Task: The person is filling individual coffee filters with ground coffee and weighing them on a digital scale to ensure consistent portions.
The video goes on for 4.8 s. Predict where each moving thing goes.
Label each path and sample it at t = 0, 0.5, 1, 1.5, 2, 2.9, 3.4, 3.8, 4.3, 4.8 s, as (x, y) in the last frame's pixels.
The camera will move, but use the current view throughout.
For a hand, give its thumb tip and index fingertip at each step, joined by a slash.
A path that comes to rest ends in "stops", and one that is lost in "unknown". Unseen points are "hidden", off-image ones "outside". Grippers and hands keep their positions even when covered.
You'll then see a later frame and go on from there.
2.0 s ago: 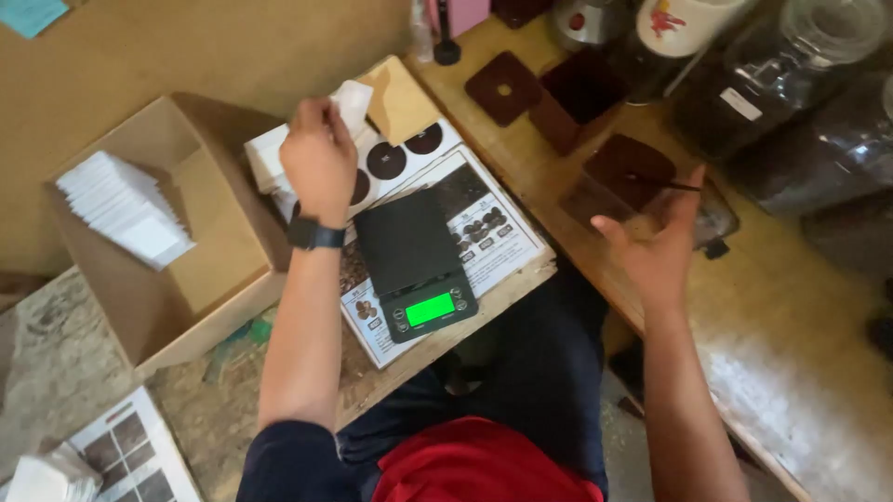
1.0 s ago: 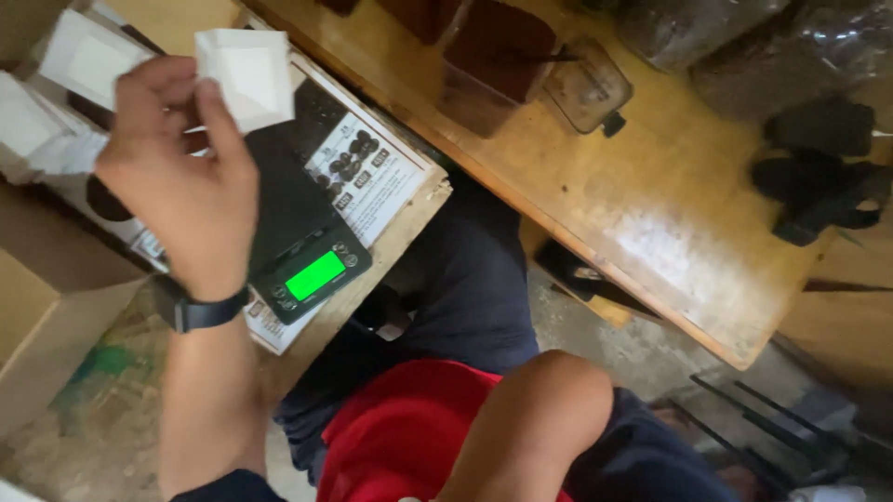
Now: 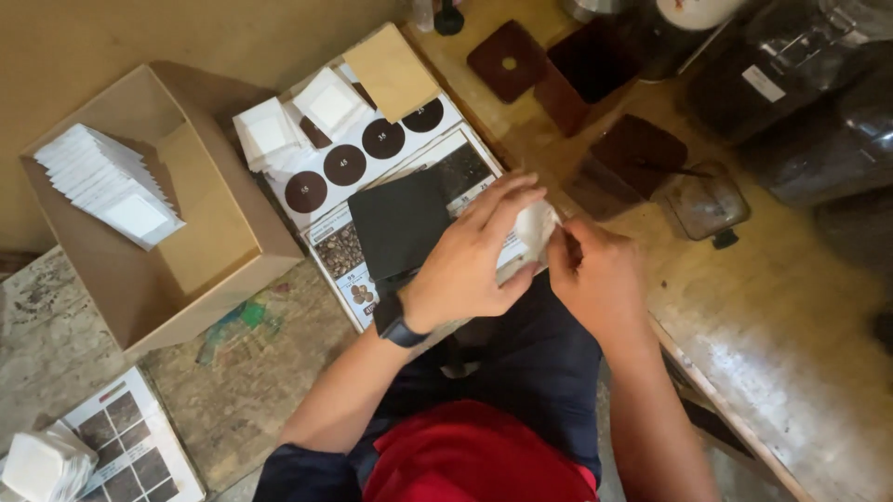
white paper coffee filter bag: (530, 231) (528, 235) (538, 205) (574, 199) (584, 198) (583, 164) (599, 151) (604, 149) (625, 138) (664, 139)
black long-handled spoon: (677, 170) (677, 170) (677, 170) (698, 163) (699, 167) (720, 169) (728, 171) (729, 168) (753, 160) (771, 146)
left hand: (534, 263)/(541, 193) (526, 248)/(544, 199) (532, 226)/(543, 182) (564, 220)/(578, 176) (564, 218)/(580, 179) (584, 194)/(581, 131) (598, 183)/(596, 123) (599, 181)/(596, 117) (619, 171)/(618, 118) (656, 172)/(663, 114)
right hand: (557, 231)/(560, 238) (561, 225)/(565, 235) (692, 169)/(756, 161) (704, 165)/(704, 164) (720, 162)/(720, 178) (755, 164)/(746, 179) (760, 166)/(754, 177) (760, 166)/(753, 180) (795, 162)/(787, 174) (792, 136)/(784, 153)

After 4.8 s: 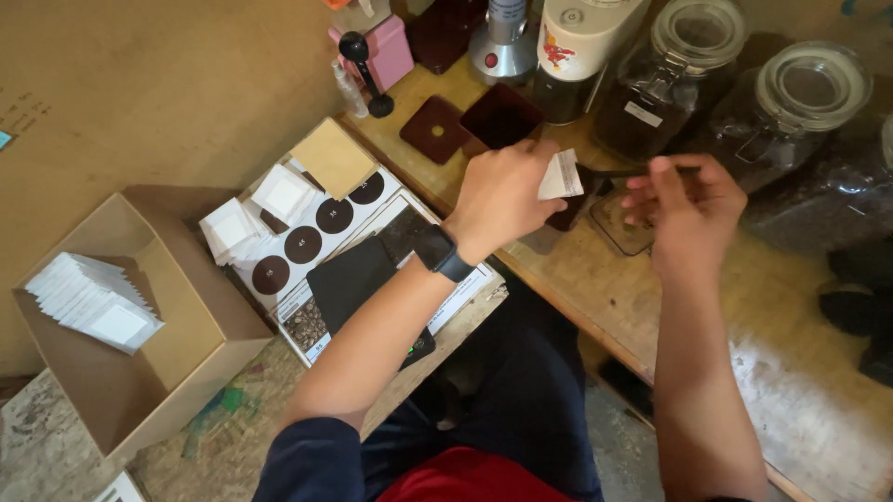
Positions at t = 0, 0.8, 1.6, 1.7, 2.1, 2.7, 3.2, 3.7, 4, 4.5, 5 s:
white paper coffee filter bag: (560, 176) (543, 170) (492, 179) (493, 179) (511, 184) (552, 177) (525, 170) (380, 249) (362, 286) (370, 286) (357, 291)
black long-handled spoon: (624, 173) (652, 164) (611, 187) (614, 187) (625, 180) (609, 172) (654, 166) (599, 198) stops
left hand: (561, 204)/(553, 156) (559, 196)/(533, 149) (508, 204)/(481, 165) (510, 203)/(484, 163) (520, 207)/(497, 169) (553, 202)/(535, 164) (545, 196)/(515, 154) (396, 270)/(364, 234) (373, 306)/(350, 270) (384, 311)/(358, 268) (381, 311)/(343, 260)
right hand: (655, 157)/(656, 171) (722, 164)/(713, 176) (631, 177)/(628, 187) (637, 175)/(634, 185) (664, 169)/(663, 185) (645, 166)/(642, 169) (705, 168)/(696, 176) (627, 186)/(630, 192) (635, 189)/(639, 193) (628, 190)/(634, 192) (623, 194)/(633, 186)

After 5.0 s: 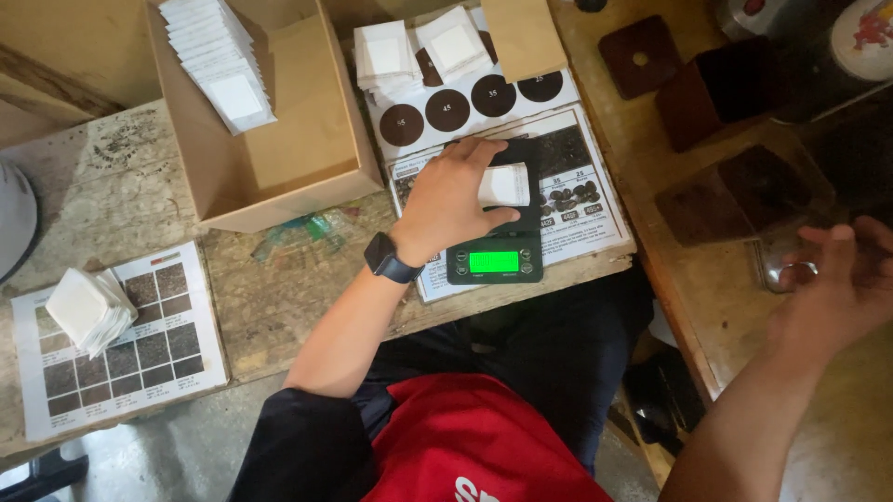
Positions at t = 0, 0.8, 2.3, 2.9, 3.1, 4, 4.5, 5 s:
white paper coffee filter bag: (504, 185) (504, 185) (715, 159) (802, 169) stops
black long-handled spoon: (811, 216) (813, 215) (885, 216) outside outside outside outside outside
left hand: (515, 217)/(506, 146) (512, 214)/(503, 149) (706, 190)/(715, 132) (778, 201)/(804, 142) (778, 203)/(804, 142) (787, 202)/(798, 143) (787, 202)/(796, 145) (788, 200)/(790, 143)
right hand: (844, 227)/(859, 223) (849, 230)/(859, 225) outside outside outside outside outside outside

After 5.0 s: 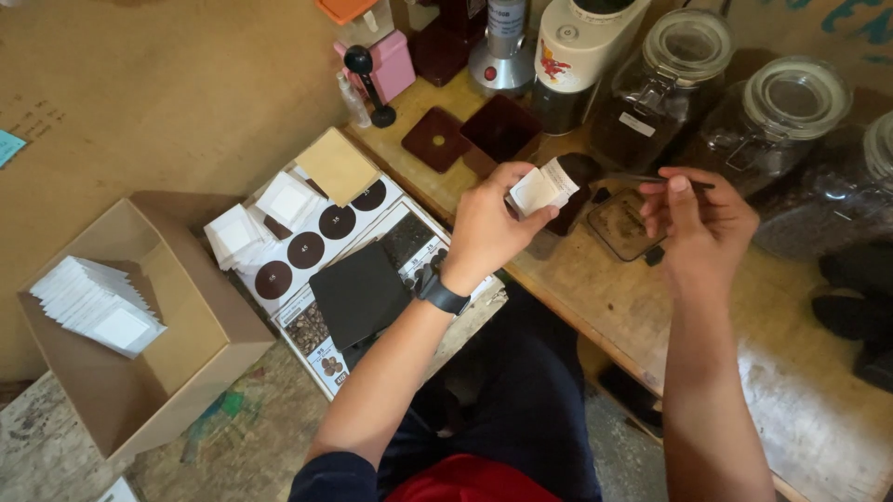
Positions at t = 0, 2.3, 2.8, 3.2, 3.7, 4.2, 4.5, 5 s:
white paper coffee filter bag: (541, 188) (343, 307) (343, 307) (343, 307) (343, 307) (346, 312) (332, 306) (328, 298)
black long-handled spoon: (635, 177) (588, 203) stops
left hand: (552, 211)/(531, 171) (376, 328)/(338, 286) (372, 320)/(325, 284) (369, 319)/(325, 286) (358, 317)/(317, 287) (368, 324)/(340, 288) (355, 320)/(324, 285) (309, 302)/(334, 287)

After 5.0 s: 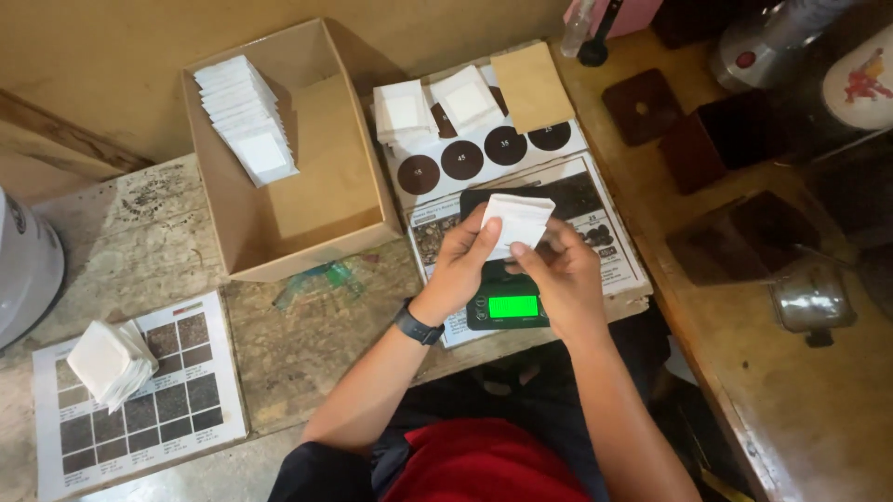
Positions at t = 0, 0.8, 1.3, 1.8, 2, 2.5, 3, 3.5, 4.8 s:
white paper coffee filter bag: (515, 224) (512, 227) (529, 228) (521, 229) (520, 232) (507, 250) (371, 243) (276, 166) (272, 146)
left hand: (495, 219)/(520, 215) (508, 256)/(500, 203) (517, 254)/(515, 212) (511, 245)/(512, 228) (514, 246)/(511, 228) (504, 248)/(502, 240) (384, 243)/(385, 230) (270, 169)/(291, 146) (279, 161)/(297, 141)
right hand: (515, 246)/(527, 221) (518, 255)/(525, 232) (541, 226)/(545, 219) (519, 247)/(535, 232) (519, 248)/(530, 237) (510, 261)/(525, 252) (494, 287)/(502, 255) (533, 287)/(534, 266) (554, 293)/(554, 275)

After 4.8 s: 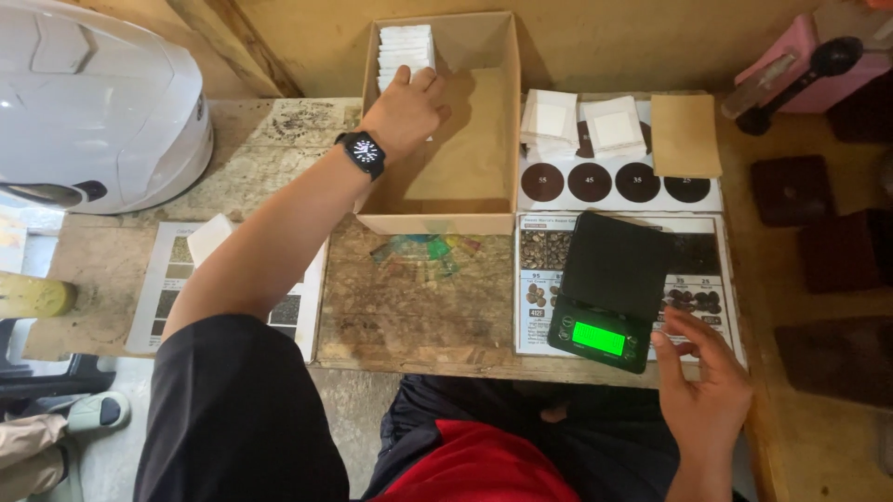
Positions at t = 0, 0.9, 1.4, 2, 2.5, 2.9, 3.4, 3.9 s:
white paper coffee filter bag: (614, 127) (626, 133) (621, 130) (631, 93) (765, 279) (775, 317) (782, 341) (760, 360)
left hand: (418, 127)/(440, 114) (608, 115)/(620, 124) (606, 128)/(602, 133) (640, 108)/(626, 108) (799, 330)/(794, 320) (817, 363)/(812, 355) (814, 378)/(800, 373) (776, 398)/(859, 361)
right hand: (659, 336)/(666, 319) (673, 358)/(680, 339) (698, 379)/(703, 364) (706, 378)/(715, 356) (755, 341)/(778, 316) (774, 371)/(794, 351) (808, 379)/(809, 376) (807, 389)/(801, 400)

